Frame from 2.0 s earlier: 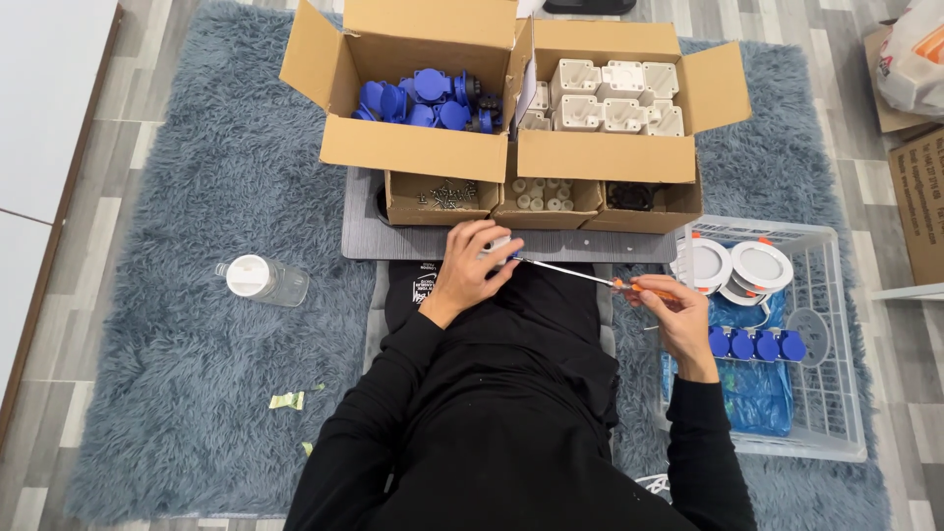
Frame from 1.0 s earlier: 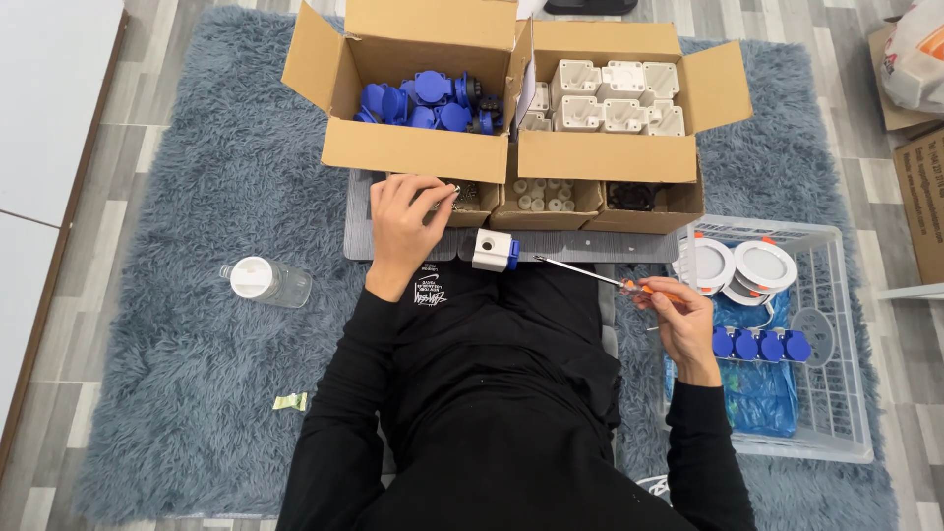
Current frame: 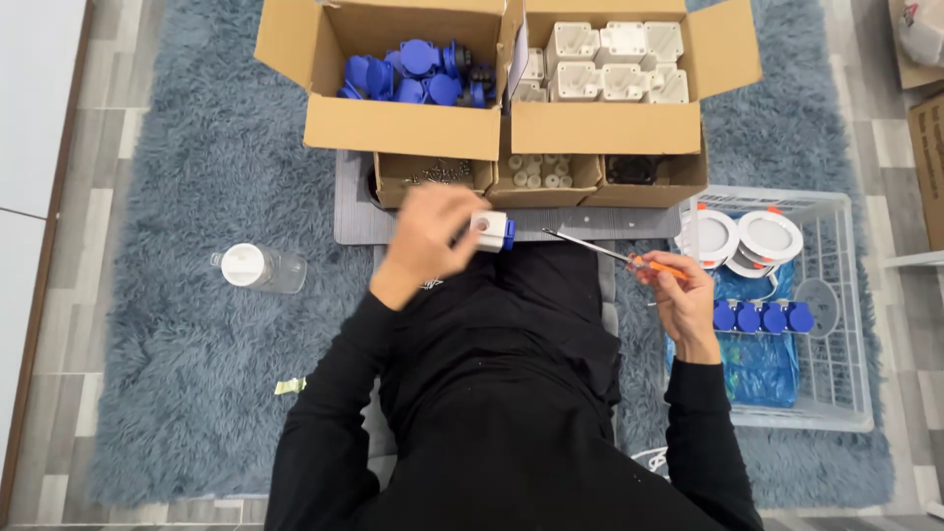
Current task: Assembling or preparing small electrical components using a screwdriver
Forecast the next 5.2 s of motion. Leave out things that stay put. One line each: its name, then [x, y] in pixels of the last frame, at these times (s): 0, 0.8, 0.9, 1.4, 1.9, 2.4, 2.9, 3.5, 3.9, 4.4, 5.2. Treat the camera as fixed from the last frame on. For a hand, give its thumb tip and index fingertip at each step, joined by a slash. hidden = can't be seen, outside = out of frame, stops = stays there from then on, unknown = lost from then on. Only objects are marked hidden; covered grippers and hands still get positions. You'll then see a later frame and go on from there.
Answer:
orange-handled screwdriver: [622, 258] [601, 266] [598, 265] stops
left hand: [484, 220]/[486, 204] [496, 258]/[512, 237] [496, 258]/[511, 241] [511, 255]/[506, 249] [512, 249]/[508, 245] [513, 248]/[508, 243] [512, 246]/[507, 243] [512, 246]/[507, 242] [511, 246]/[507, 241] [510, 252]/[507, 242] [504, 258]/[507, 242]
right hand: [663, 269]/[659, 253] [658, 269]/[649, 260] [656, 268]/[646, 260] [648, 268]/[639, 260] [627, 272]/[624, 261] [624, 273]/[624, 259] [621, 278]/[625, 262] [631, 266]/[614, 262] [623, 279]/[626, 260] [625, 283]/[629, 260] [632, 277]/[632, 260]

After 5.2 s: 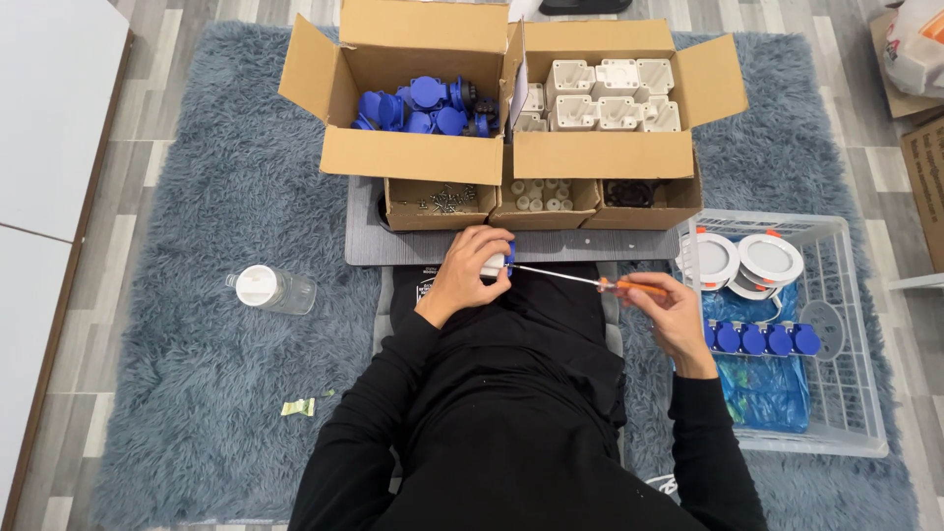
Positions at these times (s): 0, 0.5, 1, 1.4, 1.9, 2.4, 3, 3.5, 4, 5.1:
orange-handled screwdriver: [594, 282] [595, 283] [600, 284] [608, 282] [616, 274] [614, 268] [607, 277] [604, 284] stops
left hand: [506, 272]/[509, 255] [507, 270]/[508, 255] [510, 266]/[509, 253] [516, 257]/[522, 253] [463, 202]/[459, 192] [513, 271]/[512, 231] [516, 272]/[519, 241] [520, 276]/[513, 266] [517, 269]/[514, 262] [518, 267]/[519, 263]
right hand: [632, 290]/[631, 274] [631, 291]/[631, 279] [638, 286]/[628, 278] [651, 286]/[639, 277] [659, 283]/[647, 272] [660, 284]/[653, 268] [665, 280]/[652, 272] [659, 283]/[647, 277] [657, 286]/[646, 278] [639, 294]/[635, 283]

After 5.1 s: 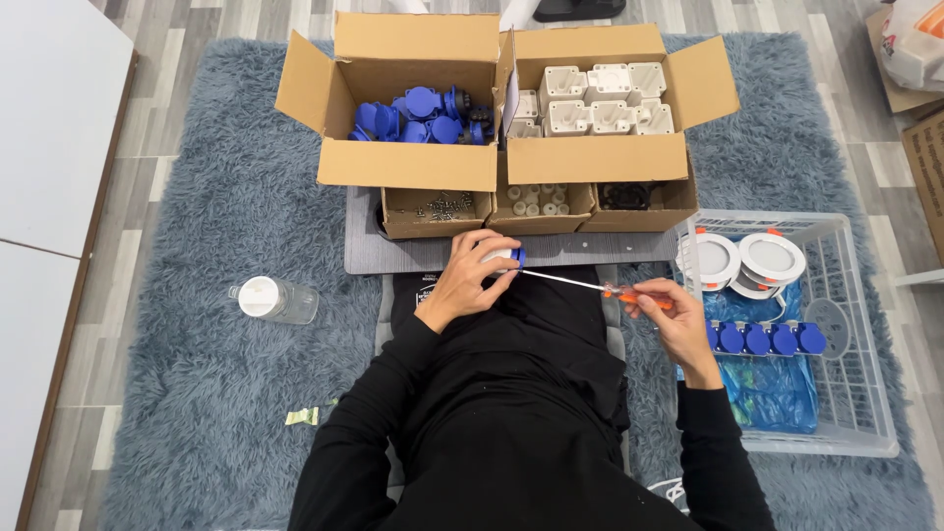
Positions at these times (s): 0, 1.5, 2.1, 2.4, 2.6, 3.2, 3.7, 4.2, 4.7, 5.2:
right hand: [640, 296]/[635, 286] [636, 302]/[627, 284] [648, 294]/[637, 283] [646, 292]/[635, 281] [646, 292]/[632, 282] [636, 282]/[618, 279] [629, 289]/[622, 277] [621, 296]/[627, 274] [626, 290]/[630, 270] [637, 288]/[630, 282]

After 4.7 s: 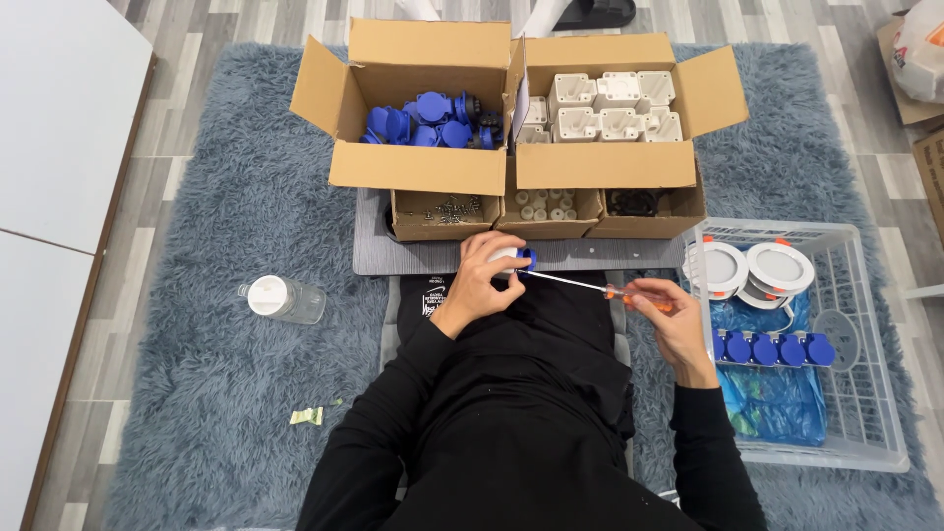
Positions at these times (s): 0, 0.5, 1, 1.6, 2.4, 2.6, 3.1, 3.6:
orange-handled screwdriver: [603, 289] [607, 294] [615, 293] [624, 291] [616, 279] [615, 283] [612, 287] [608, 288]
left hand: [516, 277]/[531, 263] [518, 277]/[529, 265] [525, 267]/[533, 258] [477, 221]/[475, 220] [518, 278]/[520, 241] [519, 280]/[522, 249] [523, 281]/[520, 267] [524, 279]/[520, 266]
right hand: [632, 297]/[637, 277] [644, 295]/[636, 288] [657, 299]/[649, 291] [669, 298]/[659, 289] [672, 292]/[663, 278] [674, 291]/[663, 280] [669, 289]/[659, 281] [665, 291]/[657, 282]

